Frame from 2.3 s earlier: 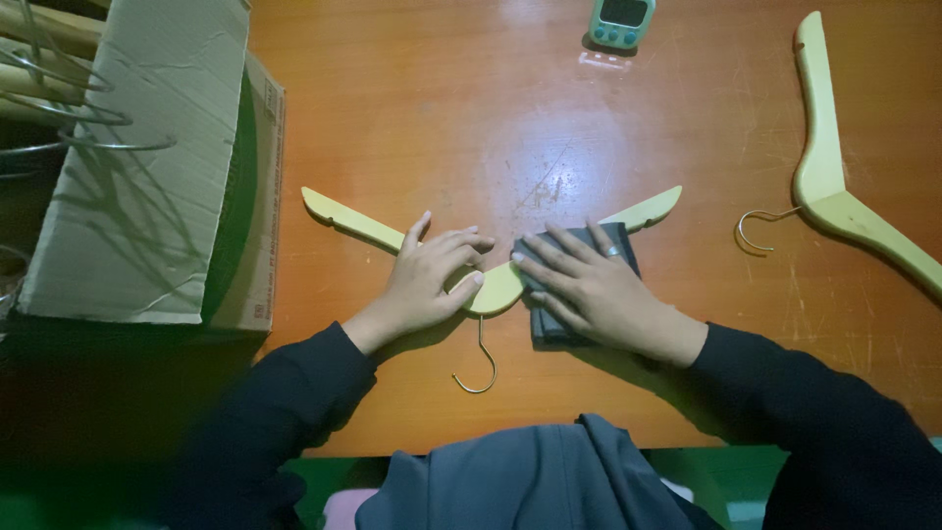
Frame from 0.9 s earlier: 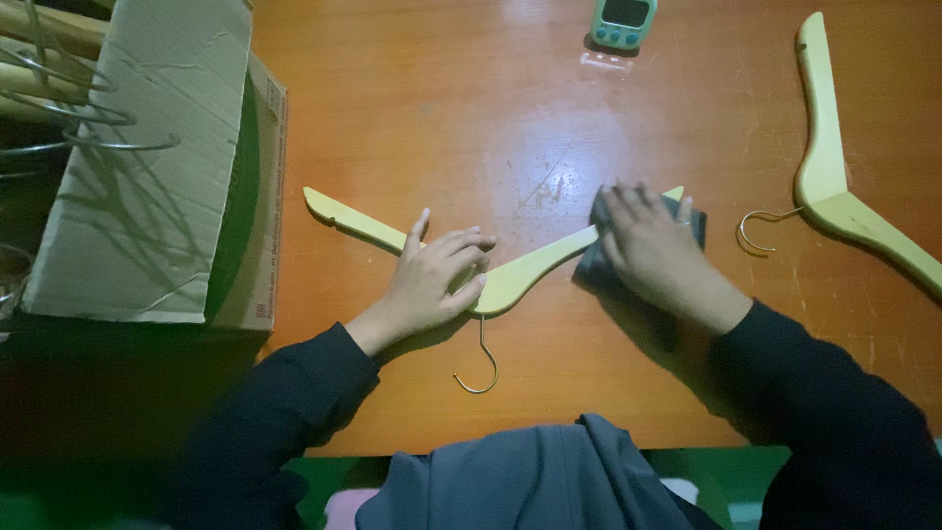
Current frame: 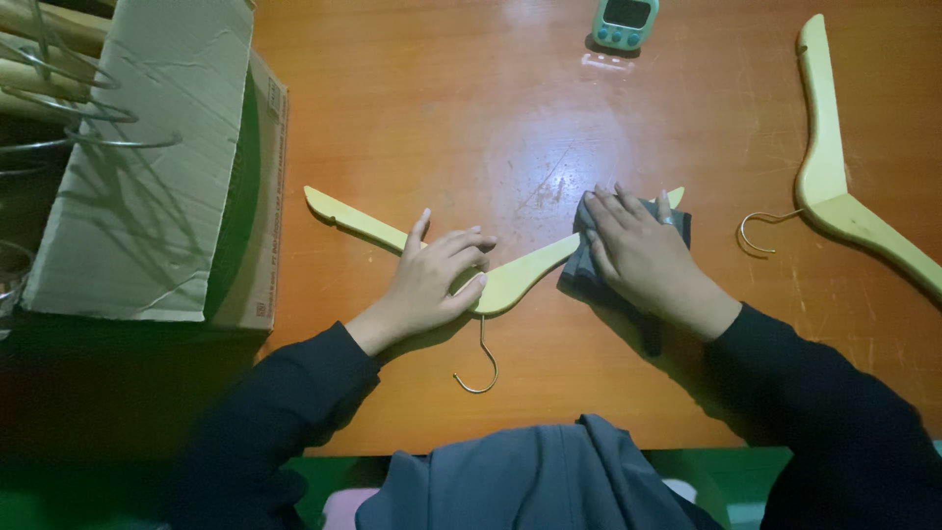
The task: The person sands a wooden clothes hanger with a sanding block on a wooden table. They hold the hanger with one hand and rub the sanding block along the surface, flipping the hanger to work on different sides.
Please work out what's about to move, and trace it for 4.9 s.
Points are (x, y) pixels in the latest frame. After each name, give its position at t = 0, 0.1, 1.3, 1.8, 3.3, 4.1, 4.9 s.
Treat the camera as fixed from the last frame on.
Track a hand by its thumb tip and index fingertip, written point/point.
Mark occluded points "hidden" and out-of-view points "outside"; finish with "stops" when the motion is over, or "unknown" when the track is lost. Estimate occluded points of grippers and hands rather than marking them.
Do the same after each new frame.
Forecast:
dark gray folded sanding pad: (624, 256) (618, 259) (597, 257) (592, 265) (613, 245) (632, 229) (623, 233)
right hand: (592, 238)/(588, 193) (580, 250)/(573, 203) (567, 241)/(547, 211) (554, 275)/(547, 215) (581, 229)/(573, 181) (609, 204)/(606, 185) (587, 228)/(591, 176)

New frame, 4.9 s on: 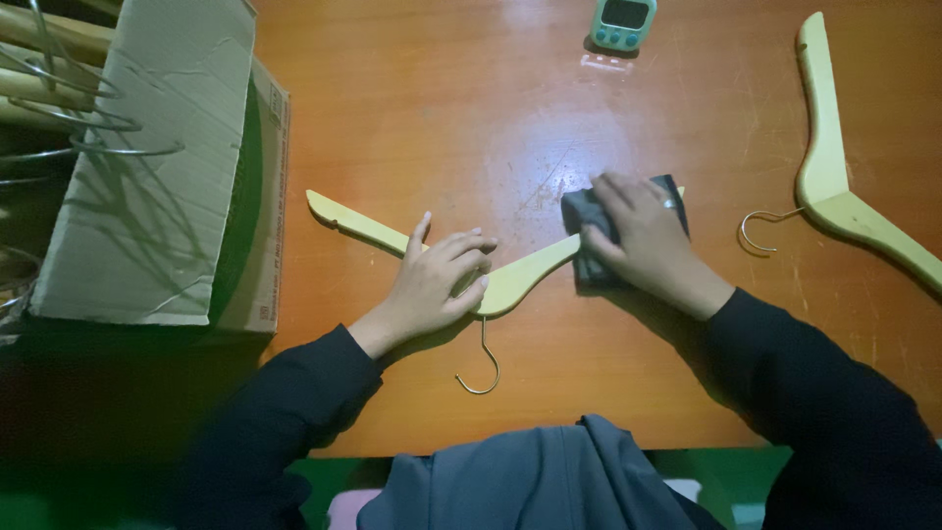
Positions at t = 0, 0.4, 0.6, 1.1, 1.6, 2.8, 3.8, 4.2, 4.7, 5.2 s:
dark gray folded sanding pad: (623, 234) (605, 250) (594, 258) (608, 245) (581, 271) (616, 235) (594, 254) (595, 256) (624, 235) (617, 240)
left hand: (482, 282)/(483, 272) (482, 281)/(481, 272) (482, 280)/(481, 271) (482, 281)/(482, 273) (482, 281)/(482, 273) (482, 288)/(482, 273) (475, 327)/(485, 271) (487, 309)/(498, 258) (491, 316)/(498, 254) (495, 313)/(496, 243)
right hand: (587, 229)/(591, 177) (557, 270)/(554, 211) (554, 271)/(541, 224) (568, 248)/(563, 200) (547, 283)/(532, 240) (588, 223)/(578, 195) (568, 255)/(554, 223) (567, 255)/(557, 218) (592, 223)/(586, 191) (590, 231)/(583, 197)

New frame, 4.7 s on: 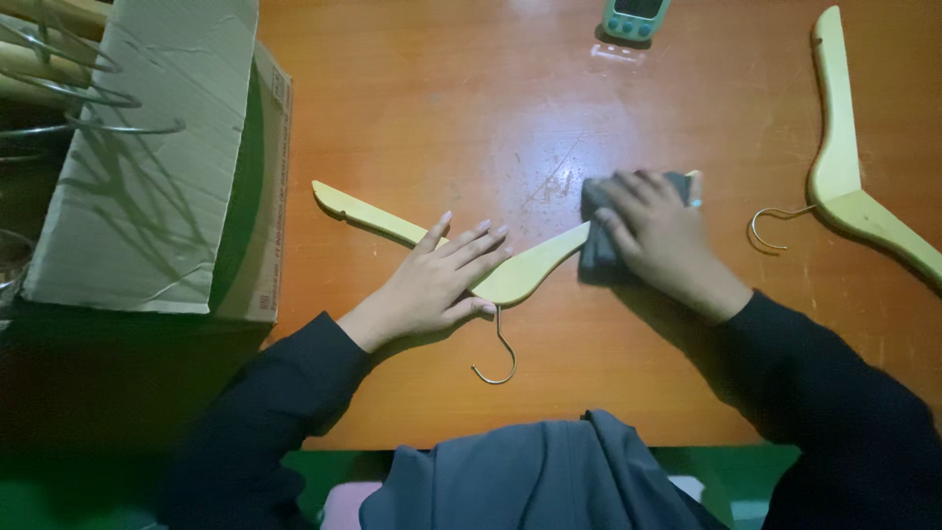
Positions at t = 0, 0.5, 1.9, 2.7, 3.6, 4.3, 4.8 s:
dark gray folded sanding pad: (633, 230) (626, 234) (605, 244) (586, 261) (570, 277) (583, 256) (561, 291)
right hand: (601, 216)/(596, 184) (598, 225)/(591, 189) (577, 240)/(567, 201) (565, 266)/(551, 226) (556, 291)/(531, 251) (575, 291)/(539, 237) (555, 310)/(517, 278)

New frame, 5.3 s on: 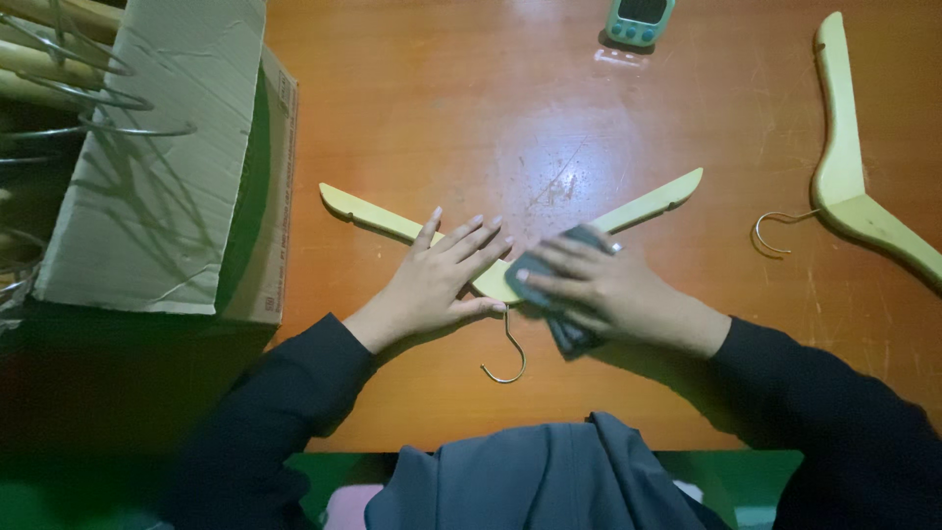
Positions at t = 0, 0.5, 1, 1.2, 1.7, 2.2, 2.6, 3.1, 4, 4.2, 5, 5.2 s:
dark gray folded sanding pad: (567, 289) (585, 272) (593, 265) (563, 307) (588, 269) (577, 281) (564, 296) (600, 256) (566, 289) (597, 257) (625, 239) (610, 248)
right hand: (558, 309)/(526, 274) (560, 292)/(541, 245) (575, 275)/(546, 242) (559, 321)/(522, 297) (566, 274)/(545, 240) (558, 286)/(538, 249) (552, 303)/(527, 269) (575, 258)/(561, 216) (554, 296)/(526, 260) (575, 256)/(558, 216) (594, 232)/(585, 196) (582, 246)/(570, 206)

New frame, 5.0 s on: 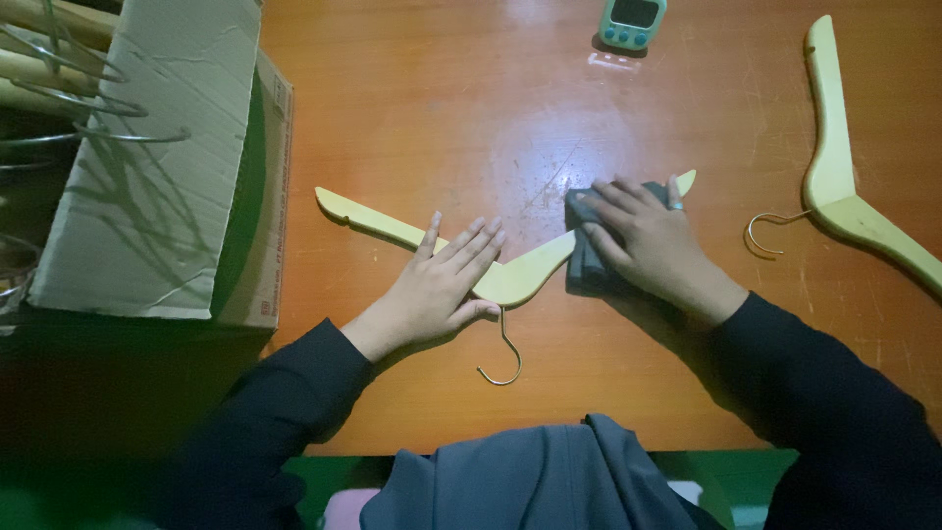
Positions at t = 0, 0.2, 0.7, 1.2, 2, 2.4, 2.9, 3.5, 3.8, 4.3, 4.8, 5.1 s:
dark gray folded sanding pad: (620, 240) (605, 248) (616, 245) (569, 287) (601, 250) (580, 268) (632, 226) (620, 239) (574, 278) (547, 282) (545, 281) (576, 266)
left hand: (500, 312)/(498, 235) (500, 311)/(499, 235) (499, 310)/(495, 237) (499, 309)/(496, 238) (499, 312)/(497, 235) (500, 313)/(498, 235) (502, 334)/(495, 234) (489, 313)/(449, 174) (489, 291)/(428, 163) (485, 252)/(415, 169) (489, 253)/(416, 172) (491, 282)/(444, 197)
right hand: (588, 233)/(579, 198) (577, 247)/(564, 207) (590, 238)/(580, 200) (548, 288)/(529, 249) (580, 241)/(567, 201) (560, 265)/(549, 222) (609, 210)/(601, 176) (597, 223)/(583, 190) (558, 282)/(534, 243) (512, 290)/(464, 257) (513, 288)/(463, 259) (553, 263)/(533, 222)

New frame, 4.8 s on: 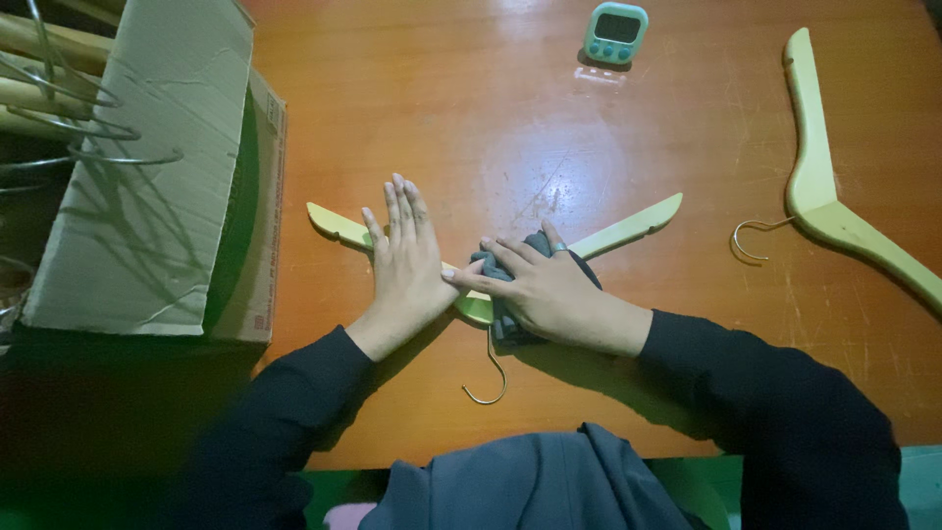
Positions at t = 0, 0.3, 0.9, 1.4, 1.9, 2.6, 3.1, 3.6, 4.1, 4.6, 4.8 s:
dark gray folded sanding pad: (536, 290) (566, 275) (569, 281) (562, 287) (570, 277) (576, 271) (609, 246) (560, 284) (570, 276) (613, 241) (611, 242)
left hand: (481, 264)/(407, 185) (483, 292)/(435, 209) (481, 331)/(452, 232) stops
right hand: (505, 298)/(455, 270) (543, 272)/(523, 232) (551, 281)/(541, 232) (543, 286)/(533, 238) (552, 281)/(540, 229) (552, 272)/(542, 221) (579, 238)/(578, 190) (541, 290)/(528, 238) (550, 274)/(542, 222) (587, 230)/(585, 184) (582, 232)/(589, 185)

